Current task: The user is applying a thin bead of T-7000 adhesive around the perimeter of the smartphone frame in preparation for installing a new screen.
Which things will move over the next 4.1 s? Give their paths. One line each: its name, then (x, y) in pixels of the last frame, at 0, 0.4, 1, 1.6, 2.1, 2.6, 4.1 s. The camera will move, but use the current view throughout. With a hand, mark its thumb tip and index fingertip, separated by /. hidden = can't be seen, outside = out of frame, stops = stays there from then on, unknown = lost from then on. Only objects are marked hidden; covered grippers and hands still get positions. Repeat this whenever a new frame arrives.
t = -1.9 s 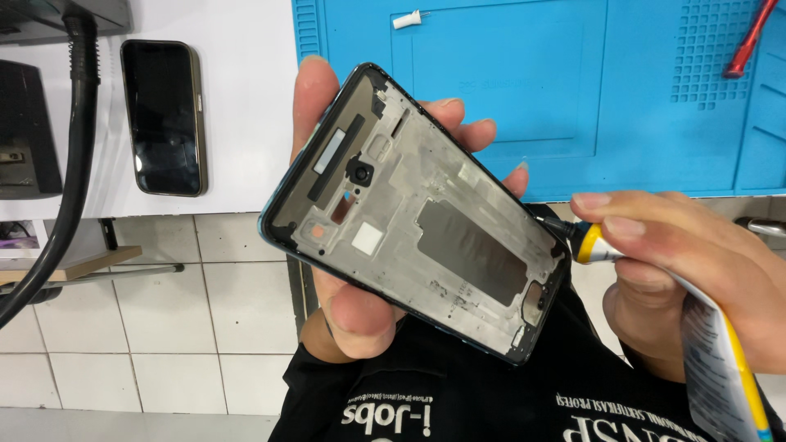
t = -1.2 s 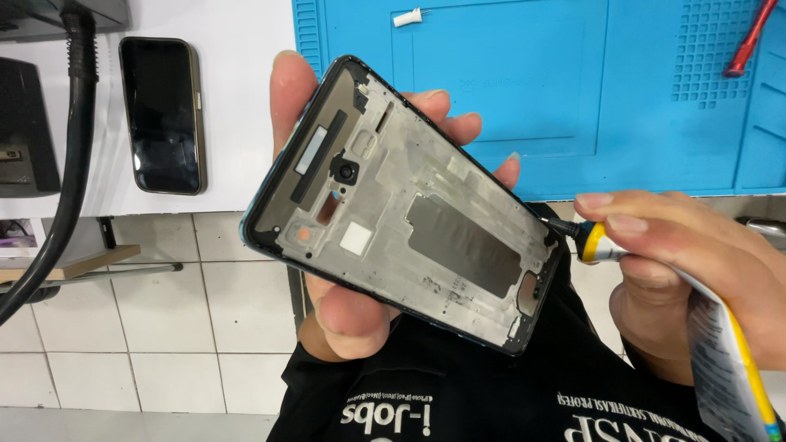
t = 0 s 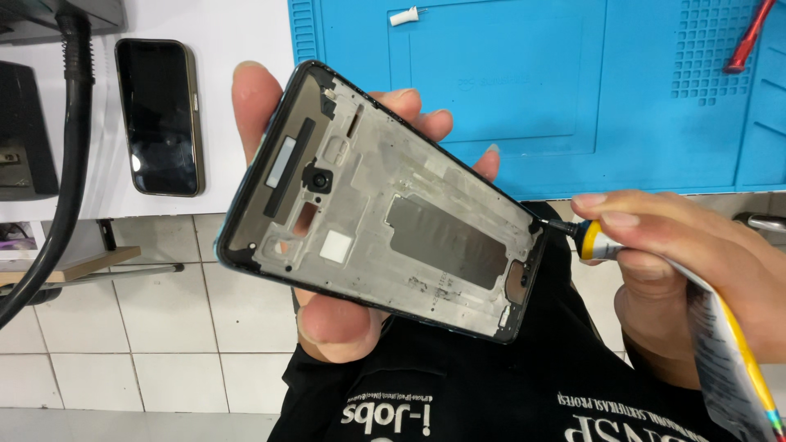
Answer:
smartphone frame with gray metal interior: (384, 215) (385, 217) (376, 227) (376, 253) (374, 251) (365, 228) (522, 86)
silver and yellow adhesive tube: (705, 307) (703, 305) (700, 303) (697, 308) (700, 315) (718, 263) outside
left hand: (336, 331)/(262, 90) (346, 338)/(258, 97) (341, 378)/(230, 128) (368, 414)/(212, 174) (356, 408)/(266, 263) (329, 371)/(203, 132) outside/(574, 72)
right hand: (638, 264)/(614, 227) (637, 263)/(610, 224) (629, 257)/(600, 220) (623, 260)/(591, 220) (638, 289)/(588, 234) (710, 283)/(648, 230) (764, 146)/(733, 125)

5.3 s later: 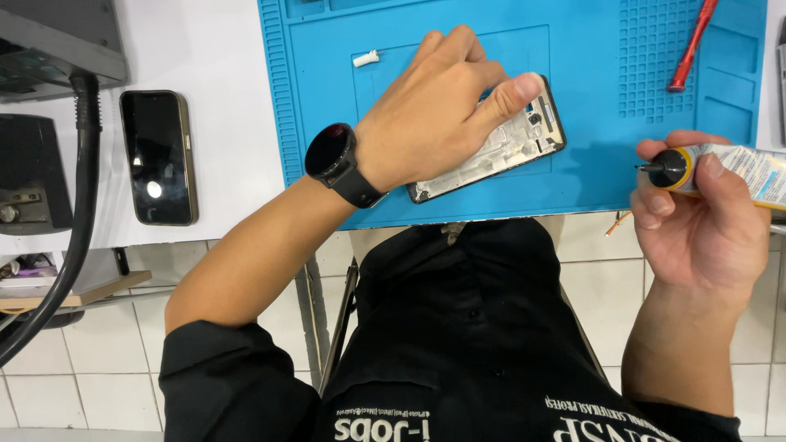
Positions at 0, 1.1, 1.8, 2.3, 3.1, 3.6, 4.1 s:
smartphone frame with gray metal interior: (491, 139) (475, 136) stops
silver and yellow adhesive tube: (739, 174) (764, 216) (715, 170) (742, 202) (712, 210) (697, 247) (656, 239)
small white tube cap: (365, 59) (365, 59) (405, 94) (483, 221) (487, 228) (483, 234) (482, 225)
left hand: (531, 94)/(495, 122) (399, 147)/(402, 130) (400, 113)/(395, 110) (473, 241)/(479, 224) (472, 246)/(479, 229) (473, 256)/(476, 235) (476, 242)/(468, 231)
right hand: (709, 170)/(681, 149) (718, 251)/(695, 178) (664, 221)/(618, 159) (672, 275)/(604, 172) (659, 280)/(605, 180) (597, 298)/(597, 201) (543, 282)/(542, 200)

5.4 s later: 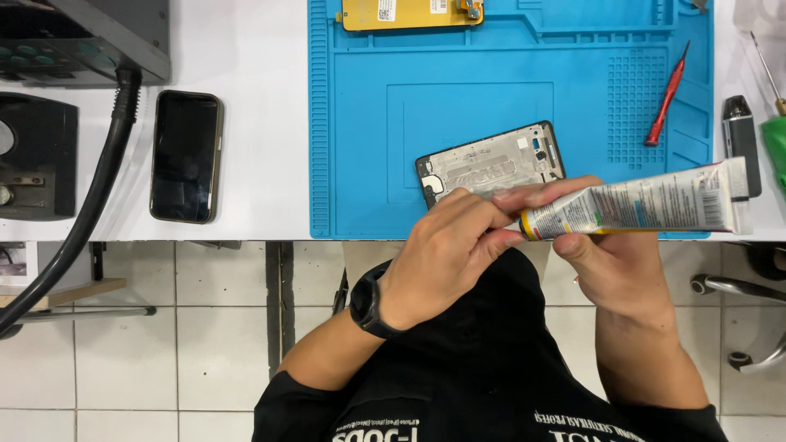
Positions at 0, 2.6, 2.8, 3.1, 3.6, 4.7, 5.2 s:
smartphone frame with gray metal interior: (490, 166) (490, 166) (490, 166) (494, 173) (494, 172) (480, 182) (480, 182)
silver and yellow adhesive tube: (636, 205) hidden hidden hidden hidden (590, 6) (590, 6)
small white tube cap: (512, 226) hidden hidden hidden hidden (647, 16) (647, 16)
gold-backed replacement screen: (411, 12) (411, 12) (411, 12) (411, 12) (411, 12) (411, 12) (396, 9)
left hand: (518, 244)/(506, 241) outside (402, 253)/(373, 205) (454, 243)/(416, 158) (445, 227)/(418, 146) (394, 189)/(388, 154) (396, 198)/(387, 166)
right hand: (563, 246)/(532, 210) (599, 171)/(592, 181) (603, 174)/(600, 169) (589, 184)/(600, 160) (608, 185)/(605, 156) (451, 53)/(458, 24) (428, 45)/outside

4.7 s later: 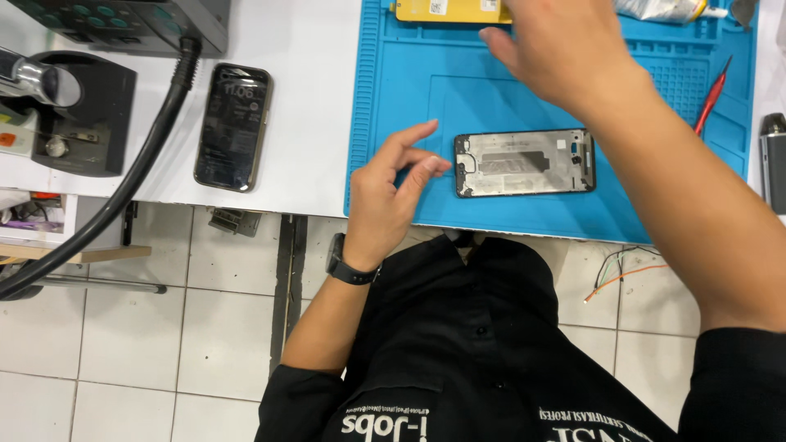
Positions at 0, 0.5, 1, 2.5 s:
gold-backed replacement screen: (452, 10) (449, 2) hidden (494, 175)
left hand: (438, 166)/(435, 132) (438, 175)/(433, 143) (431, 168)/(426, 143) (470, 192)/(475, 179)
right hand: (501, 44)/(512, 16) (473, 41)/outside unknown

